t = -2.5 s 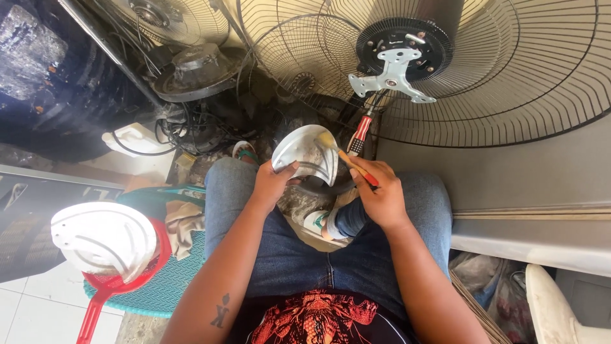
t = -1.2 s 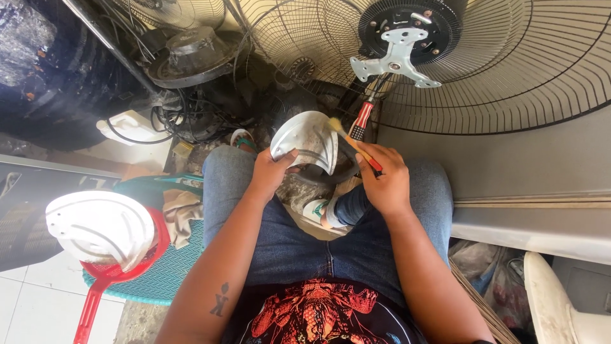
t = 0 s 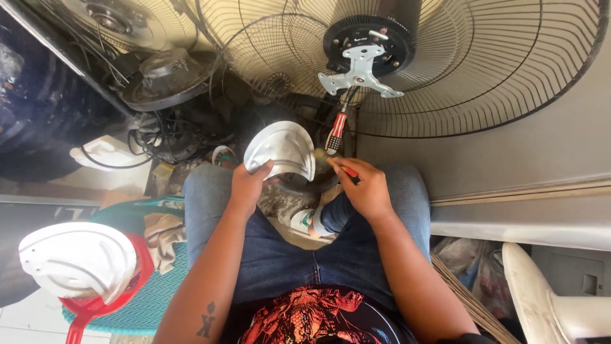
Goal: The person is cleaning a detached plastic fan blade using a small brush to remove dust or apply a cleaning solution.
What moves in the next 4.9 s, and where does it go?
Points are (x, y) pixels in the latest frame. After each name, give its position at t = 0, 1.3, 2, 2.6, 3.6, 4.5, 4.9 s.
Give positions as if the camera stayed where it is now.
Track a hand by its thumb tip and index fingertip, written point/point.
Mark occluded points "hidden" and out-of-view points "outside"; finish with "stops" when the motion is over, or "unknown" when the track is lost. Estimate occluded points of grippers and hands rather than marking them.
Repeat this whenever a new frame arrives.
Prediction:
small paintbrush with red-tipped wooden handle: (337, 165) (337, 163) (332, 162) (318, 166) (325, 159) (329, 150) (317, 163)
right hand: (334, 167)/(332, 158) (339, 163)/(336, 158) (334, 167)/(331, 162) (326, 167)/(324, 163) (333, 160)/(332, 156) (334, 156)/(334, 149) (320, 167)/(320, 160)

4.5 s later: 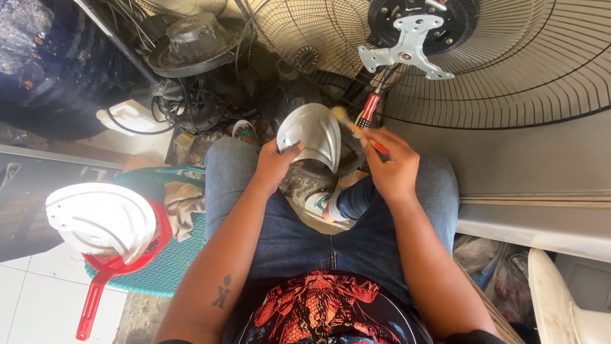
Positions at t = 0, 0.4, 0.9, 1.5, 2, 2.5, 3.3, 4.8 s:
silver-white curved fan blade: (310, 133) (308, 129) (307, 123) (308, 127) (310, 129) (303, 118) (293, 112) (300, 113)
small paintbrush with red-tipped wooden handle: (360, 132) (346, 145) (343, 146) (344, 142) (352, 138) (347, 148) (359, 141) (325, 151)
left hand: (302, 144)/(295, 133) (300, 140)/(296, 132) (296, 138)/(290, 129) (297, 139)/(293, 129) (300, 141)/(296, 131) (290, 136)/(283, 128) (281, 132)/(264, 118) (283, 134)/(275, 118)
right hand: (365, 140)/(366, 131) (348, 150)/(349, 143) (353, 151)/(351, 144) (354, 145)/(353, 138) (361, 142)/(360, 134) (358, 146)/(355, 139) (362, 142)/(360, 135) (330, 153)/(326, 144)

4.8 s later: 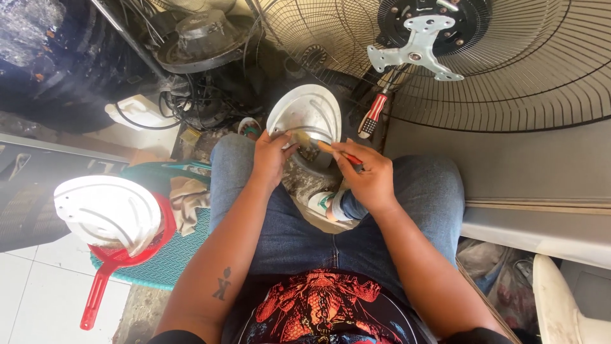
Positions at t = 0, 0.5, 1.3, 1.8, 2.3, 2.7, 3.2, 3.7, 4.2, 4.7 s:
silver-white curved fan blade: (306, 112) (304, 110) (311, 140) (318, 149) (316, 144) (314, 138) (312, 135) (307, 130) stops
small paintbrush with red-tipped wooden handle: (330, 150) (340, 146) (347, 141) (345, 143) (359, 139) (347, 148) (352, 139) (350, 143) (344, 147) (343, 154)
left hand: (289, 132)/(282, 116) (286, 129)/(278, 116) (299, 131)/(293, 123) (307, 140)/(306, 134) (300, 138)/(297, 131) (298, 133)/(290, 126) (295, 130)/(287, 124) (290, 127)/(283, 122) stops
right hand: (336, 152)/(332, 143) (346, 148)/(345, 139) (358, 142)/(359, 136) (352, 148)/(353, 143) (365, 140)/(365, 134) (352, 148)/(352, 141) (362, 142)/(361, 136) (355, 143)/(354, 138) (349, 144)/(348, 139) (350, 146)/(348, 143)

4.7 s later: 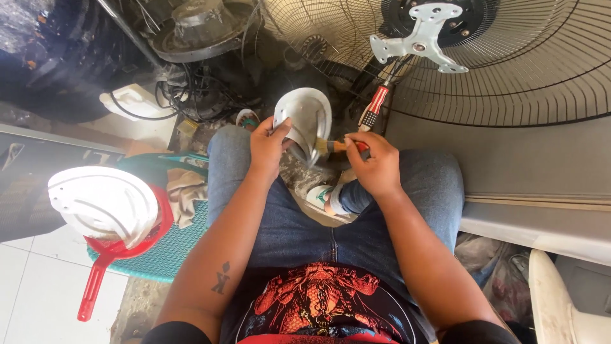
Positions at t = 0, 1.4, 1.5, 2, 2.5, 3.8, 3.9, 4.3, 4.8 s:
silver-white curved fan blade: (305, 120) (304, 122) (305, 124) (303, 122) (302, 122) (299, 115) (302, 118) (306, 119) (322, 128)
small paintbrush with red-tipped wooden handle: (342, 146) (350, 129) (345, 131) (350, 138) (342, 140) (334, 153) (331, 138) (321, 156) (322, 151)
left hand: (289, 119)/(282, 114) (286, 120)/(284, 115) (287, 119)/(287, 115) (285, 119)/(282, 115) (285, 119)/(283, 114) (282, 115)/(280, 113) (282, 117)/(280, 115) (290, 122)/(289, 118) (298, 125)/(299, 121)
right hand: (349, 139)/(347, 135) (357, 132)/(356, 126) (353, 133)/(352, 127) (354, 136)/(354, 130) (349, 138)/(348, 133) (335, 153)/(336, 148) (335, 148)/(334, 141) (329, 156)/(328, 149) (319, 155)/(327, 137)

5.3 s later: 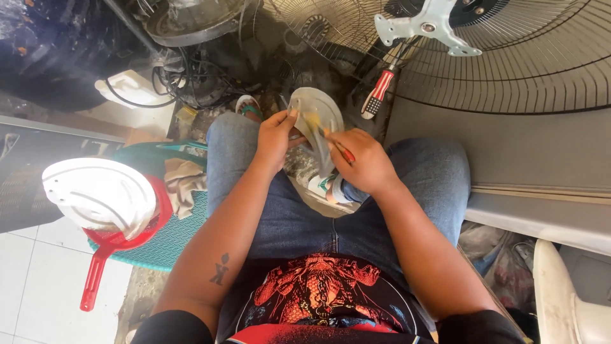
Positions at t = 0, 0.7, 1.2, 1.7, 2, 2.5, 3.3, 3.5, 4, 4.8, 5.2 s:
silver-white curved fan blade: (317, 122) (318, 119) (314, 114) (314, 115) (315, 116) (317, 117) (316, 119) (316, 120) (316, 120) (312, 115) (302, 102)
small paintbrush with red-tipped wooden handle: (331, 140) (334, 142) (346, 128) (343, 128) (354, 120) (357, 121) (346, 125) (345, 124) (348, 123) (349, 131) (348, 131)
left hand: (295, 111)/(300, 110) (290, 109)/(294, 107) (287, 109)/(289, 106) (286, 108)/(289, 105) (287, 109)/(290, 105) (288, 109)/(290, 105) (289, 110)/(294, 109) (291, 111)/(295, 109) (294, 113)/(297, 110) (287, 110)/(291, 106) (274, 104)/(277, 100)
right hand: (331, 146)/(326, 138) (331, 145)/(325, 140) (347, 133)/(340, 126) (346, 135)/(355, 122) (353, 125)/(351, 117) (365, 116)/(368, 109) (350, 124)/(347, 115) (344, 127)/(344, 120) (355, 124)/(355, 115) (356, 128)/(353, 119) (350, 130)/(348, 126)

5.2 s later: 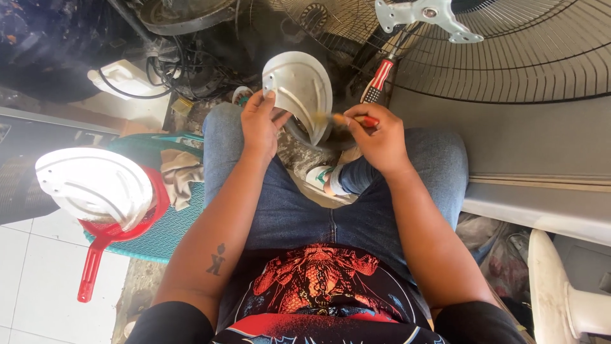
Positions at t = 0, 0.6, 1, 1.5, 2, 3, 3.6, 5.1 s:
silver-white curved fan blade: (300, 91) (297, 85) (297, 89) (296, 87) (300, 92) (313, 102) (318, 112) (301, 85)
small paintbrush with red-tipped wooden handle: (347, 119) (344, 124) (350, 121) (349, 120) (353, 117) (352, 105) (350, 105) (351, 116)
left hand: (271, 93)/(274, 89) (265, 93)/(269, 87) (267, 92)/(273, 88) (265, 91)/(271, 88) (271, 94)/(276, 91) (290, 99)/(294, 96) (302, 105)/(304, 103) (273, 92)/(274, 90)
right hand: (349, 119)/(346, 114) (346, 120)/(348, 117) (350, 120)/(350, 116) (350, 120)/(350, 115) (355, 115)/(355, 111) (354, 111)/(353, 107) (354, 108)/(355, 103) (355, 114)/(355, 111)

